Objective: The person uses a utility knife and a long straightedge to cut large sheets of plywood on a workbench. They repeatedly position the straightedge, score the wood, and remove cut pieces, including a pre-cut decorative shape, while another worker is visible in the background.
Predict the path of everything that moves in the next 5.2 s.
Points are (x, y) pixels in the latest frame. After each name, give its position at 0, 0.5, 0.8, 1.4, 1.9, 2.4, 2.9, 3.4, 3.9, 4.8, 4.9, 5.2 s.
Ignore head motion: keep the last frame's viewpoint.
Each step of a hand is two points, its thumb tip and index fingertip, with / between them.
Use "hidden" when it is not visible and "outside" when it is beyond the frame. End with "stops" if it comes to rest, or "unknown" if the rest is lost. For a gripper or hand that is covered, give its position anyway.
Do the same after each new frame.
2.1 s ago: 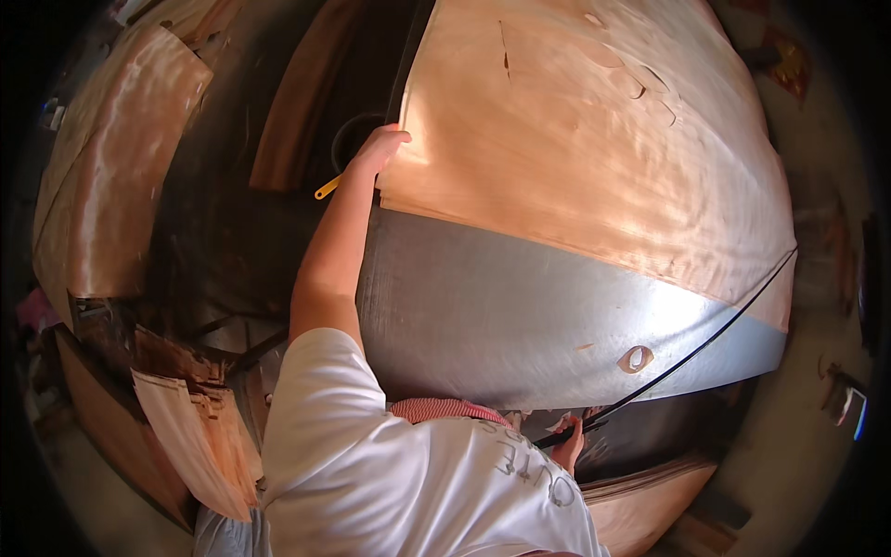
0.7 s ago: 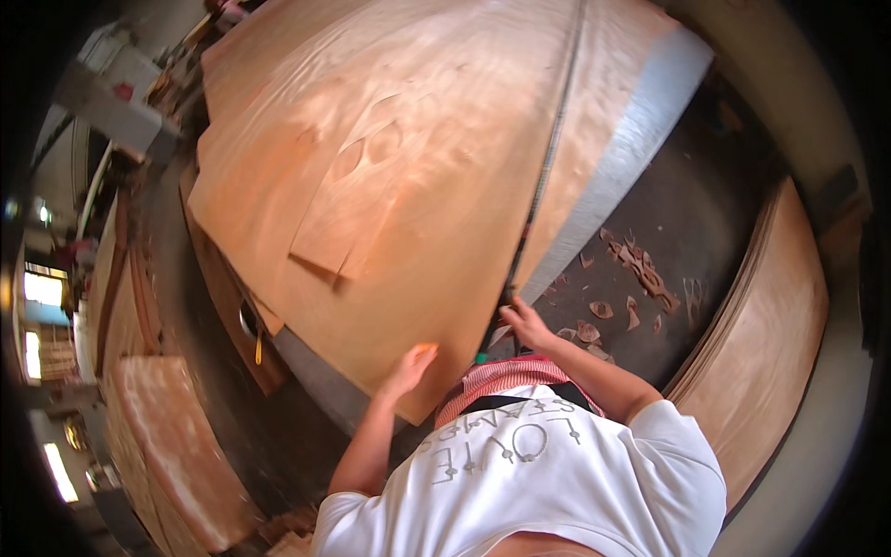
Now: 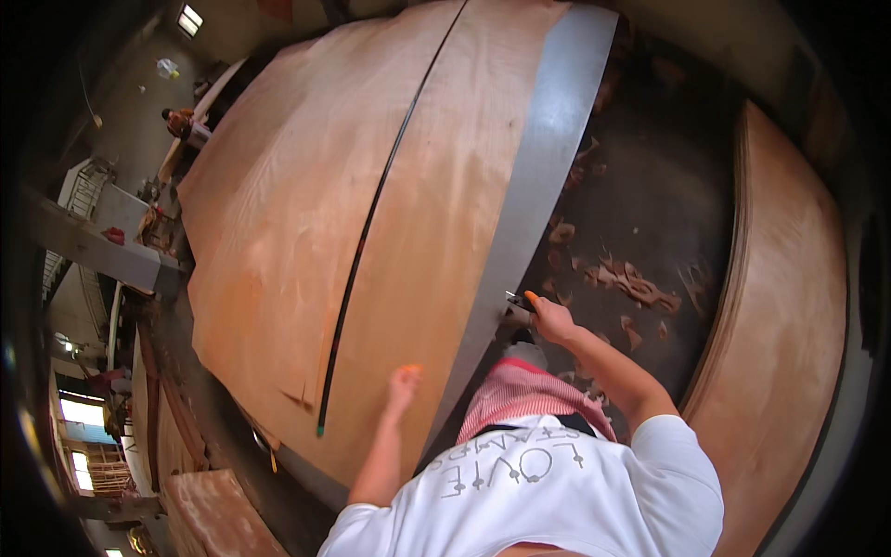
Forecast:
long black straightedge rod: (379, 192) (379, 192) (379, 192) (379, 192) (379, 192) (525, 320) (419, 363) (408, 377) (354, 315) (328, 274) stops
black utility knife: (519, 301) (500, 215) (524, 120) (622, 204) (683, 252) (590, 299) (450, 337) (521, 300) (506, 261) (457, 266) stops
large wood veneer sheet: (404, 223) (404, 223) (442, 149) (497, 202) (542, 257) (494, 301) (442, 324) (405, 312) stops
veneer strip with leaf-shaped cutouts: (285, 334) (285, 334) (285, 334) (285, 334) (285, 334) (285, 334) (285, 334) (285, 334) (410, 364) (411, 388) (412, 389) (419, 388)
left hand: (415, 371)/(419, 374) (447, 277)/(474, 270) (441, 265)/(451, 260) (534, 385)/(533, 384) (616, 410)/(620, 415) (480, 416)/(500, 402) (360, 448)/(374, 433) (346, 462)/(361, 449) (283, 403)/(298, 391) (369, 416)/(347, 415) (365, 419)/(343, 414) (365, 431)/(357, 429)
right hand: (534, 316)/(530, 296) (513, 222)/(508, 212) (515, 118)/(516, 131) (606, 193)/(608, 201) (676, 259)/(679, 268) (588, 307)/(583, 312) (460, 324)/(432, 319) (534, 301)/(511, 292) (504, 266)/(497, 260) (456, 284)/(460, 273) stops

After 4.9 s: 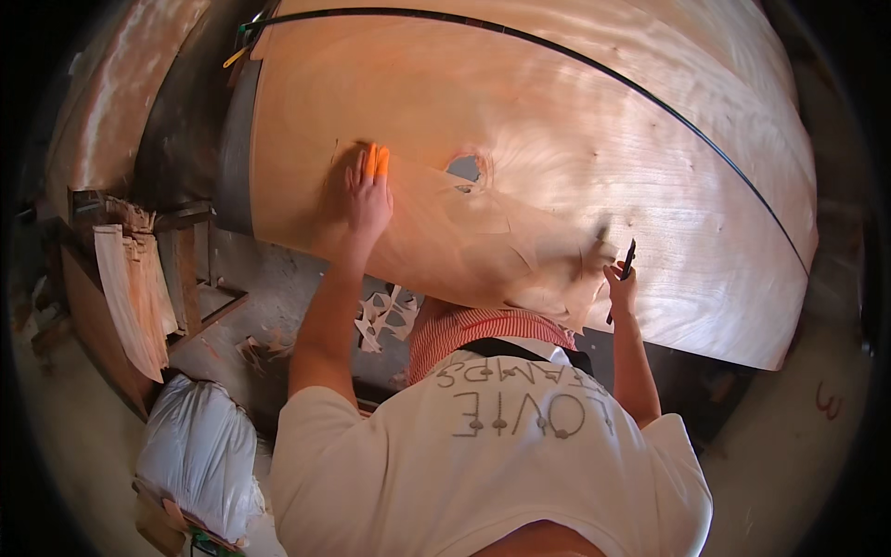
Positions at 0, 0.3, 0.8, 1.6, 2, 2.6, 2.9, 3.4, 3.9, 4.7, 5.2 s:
black utility knife: (626, 265) (628, 268) (713, 217) (409, 193) (483, 202) (416, 158) (452, 155) (506, 221) (546, 169) (519, 258) (690, 128)
veneer strip with leaf-shaped cutouts: (466, 241) (474, 252) (548, 219) (497, 220) (493, 217) (482, 215) (475, 219) (517, 218) (531, 216) (504, 250) (578, 131)
left hand: (392, 186)/(384, 152) (371, 193)/(369, 181) (466, 162)/(462, 147) (388, 189)/(381, 169) (407, 183)/(385, 160) (407, 182)/(383, 158) (404, 188)/(386, 165) (435, 187)/(434, 163) (451, 181)/(454, 158) (436, 211)/(443, 191) (335, 351)/(325, 334)
right hand: (607, 265)/(617, 264) (612, 267)/(614, 269) (696, 219)/(705, 217) (427, 217)/(417, 185) (521, 202)/(484, 198) (443, 146)/(420, 156) (491, 159)/(450, 150) (508, 246)/(514, 233) (547, 183)/(559, 157) (530, 267)/(530, 255) (674, 133)/(691, 128)

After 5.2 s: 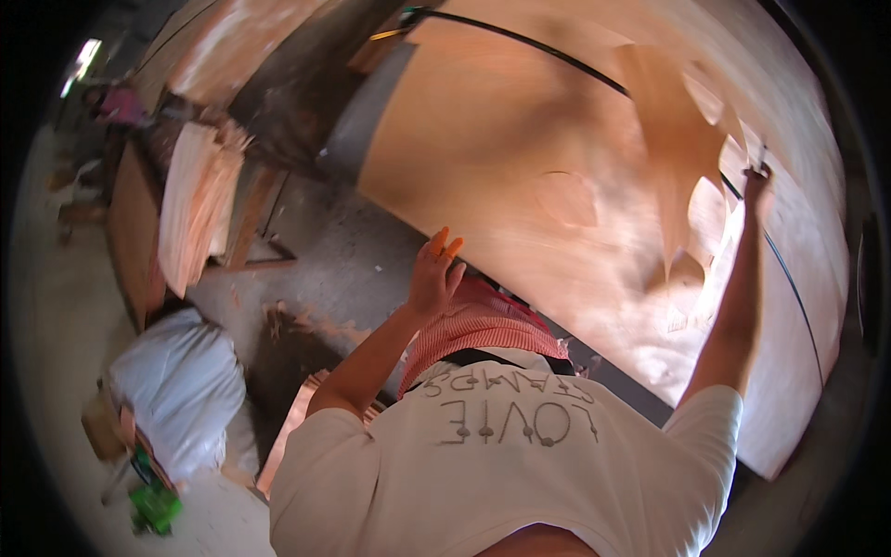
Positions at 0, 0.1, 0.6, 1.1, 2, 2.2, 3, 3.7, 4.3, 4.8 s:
black utility knife: (759, 163) (753, 152) (537, 228) (430, 203) (554, 202) (618, 215) (596, 196) (571, 141) (573, 148) (563, 191)
veneer strip with leaf-shaped cutouts: (682, 160) (679, 160) (697, 150) stops
leaf-shaped veneer patch: (567, 199) (567, 199) (567, 199) (567, 199) (547, 170) (555, 173) (551, 160) (560, 157) stops
white tape strip: hidden hidden (303, 154) (284, 123) hidden hidden (584, 173) (558, 133) (559, 137) (551, 179)
left hand: (460, 266)/(460, 242) (420, 257)/(412, 240) (302, 156)/(302, 164) (286, 125)/(285, 124) (528, 148)/(526, 142) (568, 193)/(589, 172) (558, 185)/(581, 170) (540, 142)/(555, 126) (542, 145)/(548, 141) (539, 177)/(546, 171)
right hand: (749, 164)/(760, 164) (743, 154)/(764, 151) (530, 231)/(533, 222) (423, 203)/(430, 197) (536, 199)/(533, 208) (598, 207)/(591, 214) (585, 201)/(585, 206) (556, 144)/(556, 150) (560, 153)/(559, 158) (554, 186)/(548, 192)

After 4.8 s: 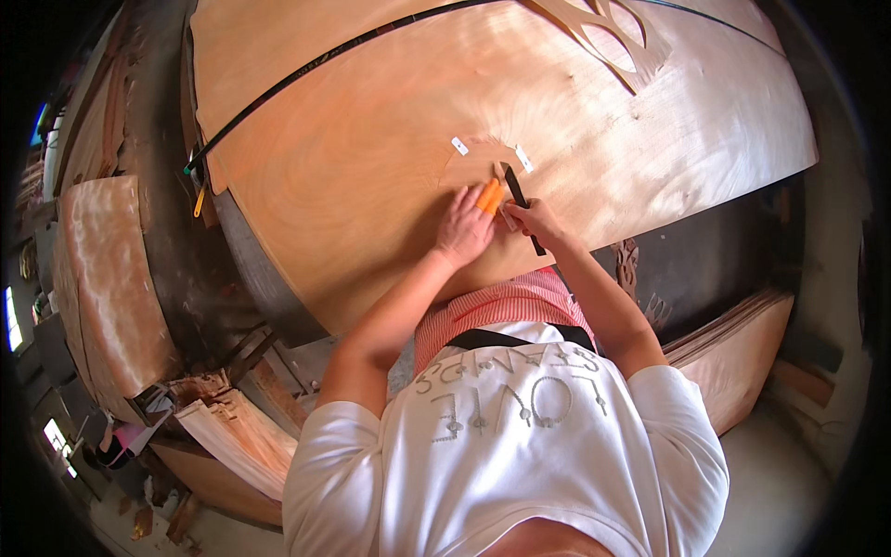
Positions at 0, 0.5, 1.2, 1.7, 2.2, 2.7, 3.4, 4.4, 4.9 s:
black utility knife: (519, 199) (510, 178) (526, 179) (600, 263) (725, 209) (840, 209) hidden hidden hidden
white tape strip: (504, 212) (465, 199) (448, 172) (486, 210) stops
left hand: (492, 219)/(490, 204) (473, 226)/(468, 196) (464, 226)/(462, 192) (489, 215)/(472, 176) (718, 174)/(711, 128) unknown
right hand: (508, 205)/(506, 212) (508, 197)/(501, 190) (517, 190)/(518, 193) (592, 274)/(586, 272) (718, 218)/(718, 203) (837, 207)/(839, 199) unknown

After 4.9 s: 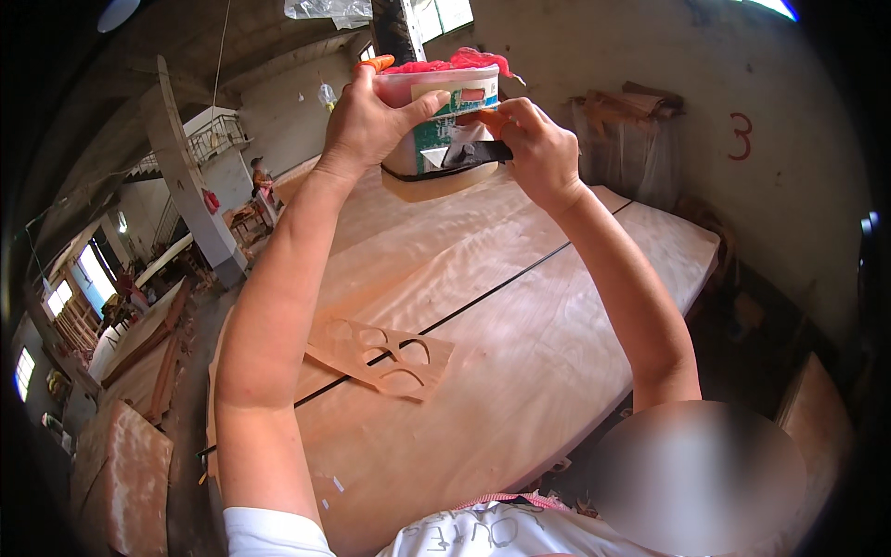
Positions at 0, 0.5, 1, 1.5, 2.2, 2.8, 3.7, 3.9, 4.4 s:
black utility knife: (473, 153) (472, 146) (482, 280) (544, 412) (440, 399) (394, 501) (444, 498) (447, 455) (596, 37)
veneer strip with leaf-shaped cutouts: (379, 356) (379, 356) (379, 356) (379, 356) (380, 359) (393, 415) (374, 471) (359, 460) (381, 433)
white tape strip: (462, 139) (467, 151) (473, 163) stops
left hand: (434, 102)/(390, 66) (437, 101)/(388, 65) (437, 102)/(390, 67) (346, 263)/(329, 251) (395, 486)/(401, 485) (392, 436)/(392, 429) (319, 463)/(314, 458) (324, 430)/(313, 414) (402, 438)/(397, 418)
right hand: (500, 131)/(496, 123) (502, 123)/(491, 115) (512, 249)/(500, 240) (538, 419)/(532, 411) (440, 405)/(442, 394) (400, 502)/(396, 492) (443, 508)/(444, 504) (444, 455)/(444, 449) (576, 51)/(578, 54)

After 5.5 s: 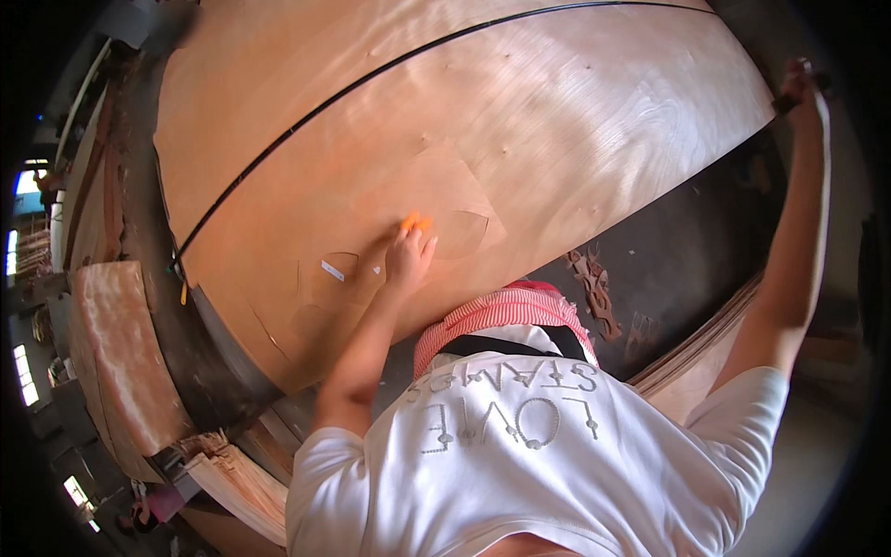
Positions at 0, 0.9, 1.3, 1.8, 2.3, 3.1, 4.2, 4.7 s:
black utility knife: (794, 95) (475, 174) (468, 164) (463, 164) (467, 166) (480, 187) (469, 374) (421, 448)
veneer strip with leaf-shaped cutouts: (383, 258) (372, 242) (368, 238) (375, 239) (374, 243) (375, 245) (336, 296) (261, 445)
left hand: (433, 237)/(426, 219) (435, 202)/(433, 182) (436, 199)/(432, 173) (436, 184)/(441, 172) (425, 192)/(412, 166) (436, 196)/(432, 176) (320, 260)/(316, 256) (252, 457)/(255, 457)
right hand: (780, 68)/(771, 60) (460, 175)/(459, 181) (454, 168)/(455, 174) (454, 175)/(457, 184) (457, 180)/(458, 185) (469, 186)/(470, 202) (464, 379)/(467, 375) (420, 456)/(423, 453)

